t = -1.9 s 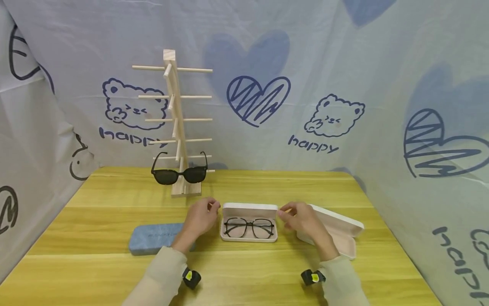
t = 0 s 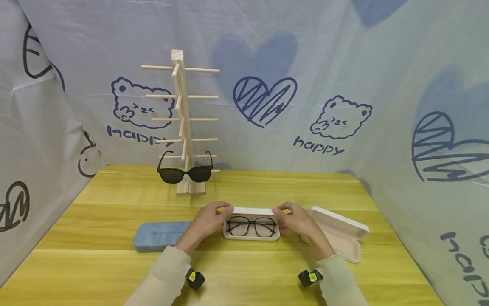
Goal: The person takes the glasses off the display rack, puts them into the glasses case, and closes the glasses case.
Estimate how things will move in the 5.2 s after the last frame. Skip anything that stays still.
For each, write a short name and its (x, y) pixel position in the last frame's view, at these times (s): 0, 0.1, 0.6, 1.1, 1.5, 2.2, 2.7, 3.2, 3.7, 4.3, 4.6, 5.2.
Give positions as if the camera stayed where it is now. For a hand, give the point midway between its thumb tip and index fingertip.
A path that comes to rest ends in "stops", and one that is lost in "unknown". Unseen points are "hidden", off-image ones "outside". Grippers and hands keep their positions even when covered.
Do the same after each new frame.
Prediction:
left hand: (233, 204) (233, 206) (233, 211) (230, 219) (230, 220) (231, 219) (214, 203) (168, 182) (157, 157) (164, 160) (166, 162) (166, 166)
right hand: (271, 208) (271, 209) (271, 214) (274, 220) (274, 222) (273, 222) (276, 206) (251, 184) (221, 166) (210, 167) stops

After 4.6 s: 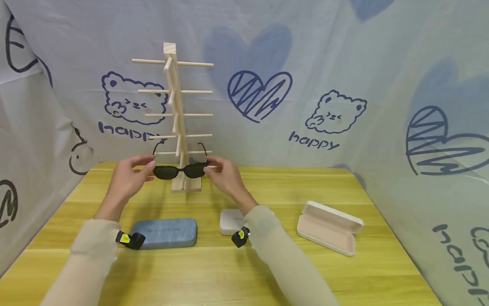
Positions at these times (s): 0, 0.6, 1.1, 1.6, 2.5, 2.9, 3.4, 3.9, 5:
black sunglasses: (180, 170) (182, 173) (186, 177) (194, 180) (211, 192) (216, 197) (216, 201) stops
left hand: (159, 159) (160, 163) (163, 167) (167, 166) (186, 177) (191, 182) (191, 185) (192, 186) (200, 194)
right hand: (206, 163) (208, 163) (212, 164) (219, 166) (234, 175) (237, 181) (237, 190) stops

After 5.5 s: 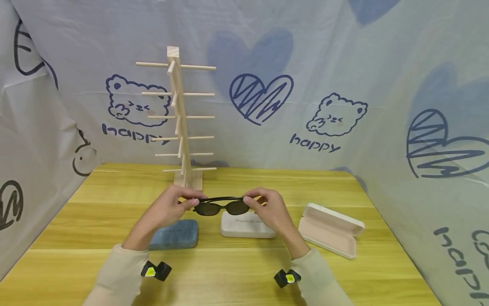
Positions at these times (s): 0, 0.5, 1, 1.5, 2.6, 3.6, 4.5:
black sunglasses: (222, 207) (232, 209) (249, 213) (265, 215) (300, 224) (329, 231) (330, 233)
left hand: (203, 197) (213, 200) (225, 202) (237, 203) (272, 210) (301, 217) (301, 217)
right hand: (242, 196) (252, 199) (267, 202) (283, 203) (317, 221) (345, 234) (347, 232)

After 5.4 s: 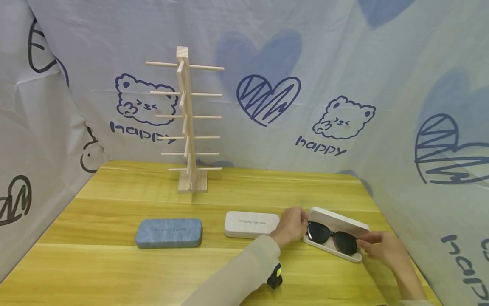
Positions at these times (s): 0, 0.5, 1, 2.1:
left hand: (302, 217) (309, 203) (307, 205) (301, 224)
right hand: (351, 236) (360, 220) (352, 217) (347, 235)

